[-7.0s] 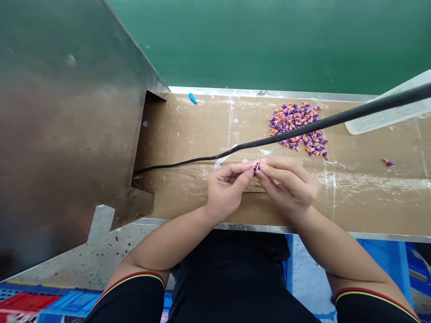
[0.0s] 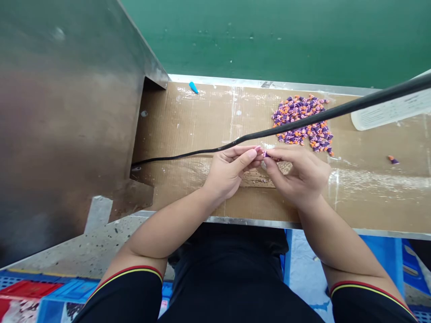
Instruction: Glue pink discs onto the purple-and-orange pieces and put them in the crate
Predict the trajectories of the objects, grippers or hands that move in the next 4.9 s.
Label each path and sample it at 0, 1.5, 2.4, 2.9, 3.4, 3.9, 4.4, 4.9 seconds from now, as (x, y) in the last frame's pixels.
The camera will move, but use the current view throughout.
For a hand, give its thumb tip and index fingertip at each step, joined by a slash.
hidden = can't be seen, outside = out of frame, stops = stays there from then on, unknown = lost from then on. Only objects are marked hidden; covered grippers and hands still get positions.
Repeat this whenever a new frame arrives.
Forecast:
pink disc: (259, 151) (254, 148) hidden hidden (260, 161) (254, 154) stops
purple-and-orange piece: (265, 154) (281, 144) (291, 137) (290, 138) (275, 160) (281, 155) (258, 159) (261, 158)
left hand: (262, 151)/(258, 150) (259, 148)/(256, 152) (237, 162)/(235, 168) (234, 172)/(234, 174) (266, 159)/(259, 163) (260, 154)/(255, 156) (255, 154)/(252, 157) (258, 156)/(254, 160)
right hand: (266, 156)/(263, 156) (283, 147)/(280, 147) (294, 139)/(291, 139) (294, 139)/(288, 141) (280, 160)/(271, 162) (285, 156)/(278, 159) (259, 162)/(256, 163) (261, 159)/(255, 158)

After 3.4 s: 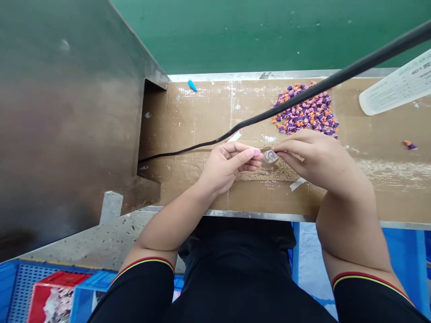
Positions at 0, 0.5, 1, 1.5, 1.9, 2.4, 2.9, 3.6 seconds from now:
pink disc: (257, 153) (251, 145) (248, 144) (251, 146) (253, 148) (256, 148) (257, 149) hidden
purple-and-orange piece: (274, 152) (278, 145) (254, 150) (257, 148) (257, 150) (259, 148) (260, 149) hidden
left hand: (262, 149)/(257, 155) (256, 145)/(253, 148) (249, 144)/(248, 149) (253, 146)/(251, 152) (254, 150)/(254, 150) (262, 155)/(262, 148) (261, 157)/(260, 150) (248, 152)/(249, 149)
right hand: (279, 151)/(271, 153) (283, 146)/(276, 149) (255, 153)/(252, 154) (257, 150)/(251, 149) (258, 152)/(254, 153) (259, 152)/(255, 152) (261, 152)/(258, 154) (314, 197)/(303, 198)

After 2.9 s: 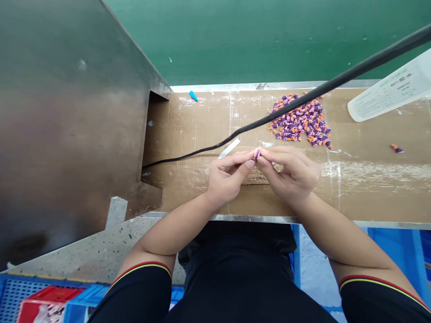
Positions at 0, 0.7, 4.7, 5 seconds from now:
left hand: (260, 162)/(259, 155) (248, 157)/(249, 155) (175, 234)/(181, 236) (277, 204)/(291, 201)
right hand: (260, 158)/(257, 159) (312, 200)/(301, 200) (274, 130)/(274, 135) (287, 139)/(274, 136)

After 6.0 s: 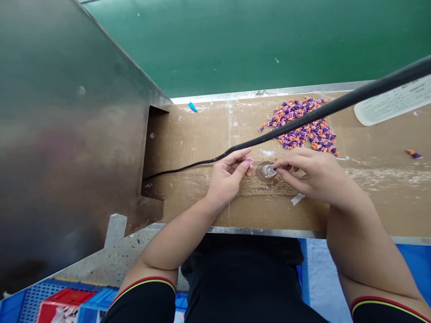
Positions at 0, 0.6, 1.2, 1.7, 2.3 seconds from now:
pink disc: (250, 161) (255, 164) (254, 164) (255, 166) (259, 169)
purple-and-orange piece: (274, 168) (286, 162) (264, 166) (260, 167) (262, 170)
left hand: (256, 161)/(253, 153) (257, 166)/(255, 163) (255, 164)/(255, 166) (255, 167)/(256, 166) (258, 175)/(262, 170)
right hand: (280, 168)/(274, 172) (289, 163)/(283, 165) (267, 167)/(259, 170) (260, 169)/(258, 170) (261, 174)/(257, 178)

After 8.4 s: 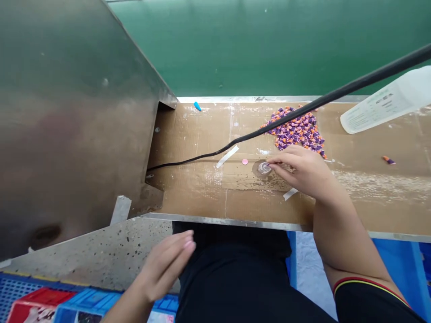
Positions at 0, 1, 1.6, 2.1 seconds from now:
purple-and-orange piece: (268, 164) (258, 163) (261, 160) (253, 161)
right hand: (271, 163)/(266, 167) (261, 163)/(256, 165) (262, 163)/(259, 160) (254, 164)/(250, 164)

